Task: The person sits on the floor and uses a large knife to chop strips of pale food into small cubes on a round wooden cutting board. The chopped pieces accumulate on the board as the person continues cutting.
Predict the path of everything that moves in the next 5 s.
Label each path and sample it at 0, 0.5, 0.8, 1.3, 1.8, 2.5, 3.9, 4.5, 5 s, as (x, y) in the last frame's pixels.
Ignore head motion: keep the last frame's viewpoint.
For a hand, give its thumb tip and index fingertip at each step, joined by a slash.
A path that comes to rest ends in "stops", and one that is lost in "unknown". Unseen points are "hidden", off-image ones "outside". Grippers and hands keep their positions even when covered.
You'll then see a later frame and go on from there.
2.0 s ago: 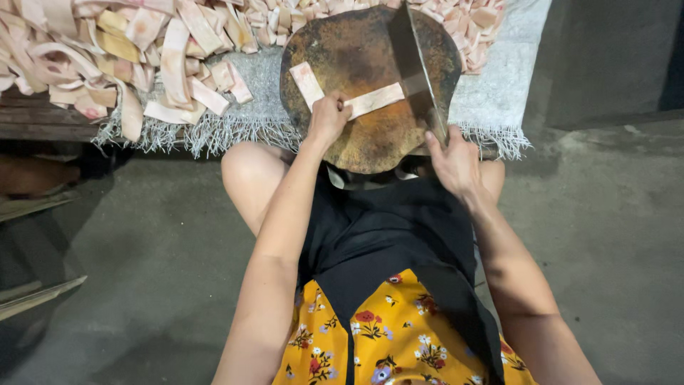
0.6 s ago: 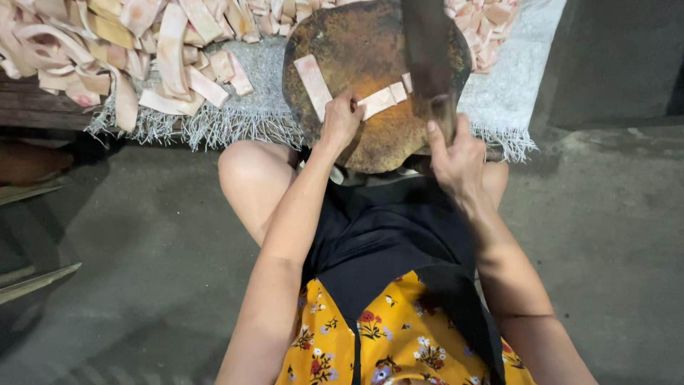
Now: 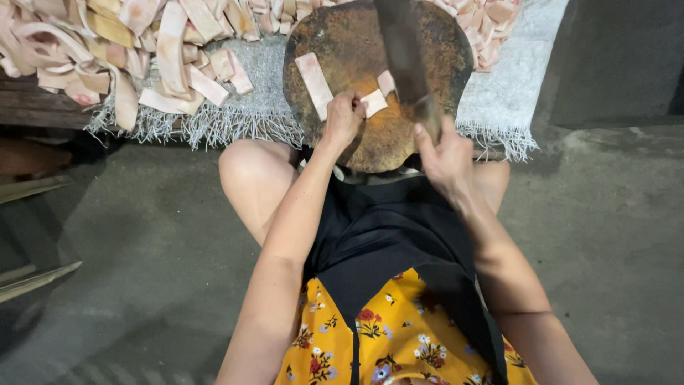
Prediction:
large cleaver: (407, 59) (374, 74) (389, 68) (414, 83) (415, 70) (409, 58) (401, 55) (382, 68) (361, 85)
pale food strip: (314, 84) (314, 84) (323, 87) (341, 81) (371, 105) (370, 107) (369, 105) (365, 111) (362, 114)
left hand: (364, 102)/(359, 99) (361, 105)/(357, 101) (311, 60)/(297, 40) (346, 81)/(338, 74) (346, 112)/(339, 107) (349, 114)/(345, 107) (358, 111)/(352, 104) stops
right hand: (421, 130)/(431, 126) (398, 140)/(411, 140) (406, 148)/(417, 144) (424, 149)/(438, 150) (427, 139)/(439, 139) (426, 131)/(440, 126) (417, 133)/(431, 126) (406, 145)/(419, 145) (386, 152)/(405, 150)

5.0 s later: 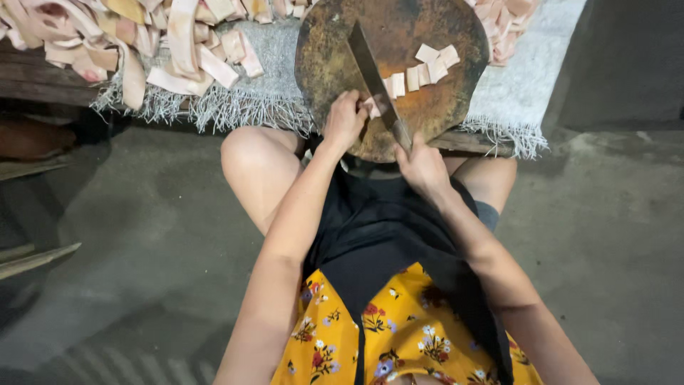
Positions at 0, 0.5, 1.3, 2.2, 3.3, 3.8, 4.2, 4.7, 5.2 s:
large cleaver: (373, 77) (362, 96) (417, 68) (420, 63) (422, 52) (448, 47) (398, 69) (381, 78) (432, 52)
long pale food strip: (249, 56) (249, 56) (235, 54) (368, 102) (363, 105) (363, 106) (357, 108) (364, 107) (367, 104)
left hand: (366, 107)/(363, 99) (311, 91)/(308, 77) (229, 49)/(223, 39) (333, 115)/(329, 109) (330, 117)/(327, 110) (336, 118)/(332, 112) (334, 115)/(330, 109) (341, 113)/(337, 111) (351, 111)/(348, 106)
right hand: (395, 147)/(413, 146) (396, 165)/(411, 156) (424, 138)/(442, 133) (430, 131)/(445, 130) (421, 124)/(440, 119) (441, 125)/(453, 123) (415, 134)/(432, 134) (400, 141)/(419, 141) (424, 127)/(435, 115)

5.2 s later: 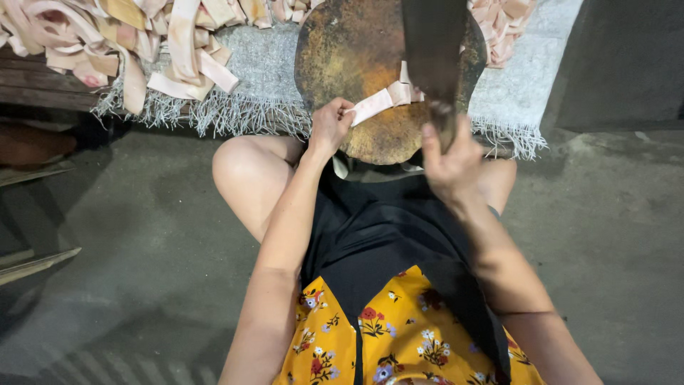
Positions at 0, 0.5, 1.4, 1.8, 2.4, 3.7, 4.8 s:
large cleaver: (436, 56) (408, 57) (366, 79) (392, 64) (407, 78) (412, 78) (383, 60)
pale food strip: (177, 87) (177, 87) (177, 87) (177, 87) (177, 90) (290, 32) (371, 105)
left hand: (353, 114)/(350, 108) (355, 111)/(353, 102) (357, 111)/(352, 99) (346, 101)/(345, 92) (207, 87)/(174, 86) (306, 75)/(313, 53) (350, 117)/(346, 111)
right hand: (428, 131)/(439, 118) (424, 134)/(436, 131) (391, 148)/(409, 142) (411, 149)/(425, 136) (426, 145)/(443, 146) (424, 144)/(441, 142) (402, 134)/(421, 128)

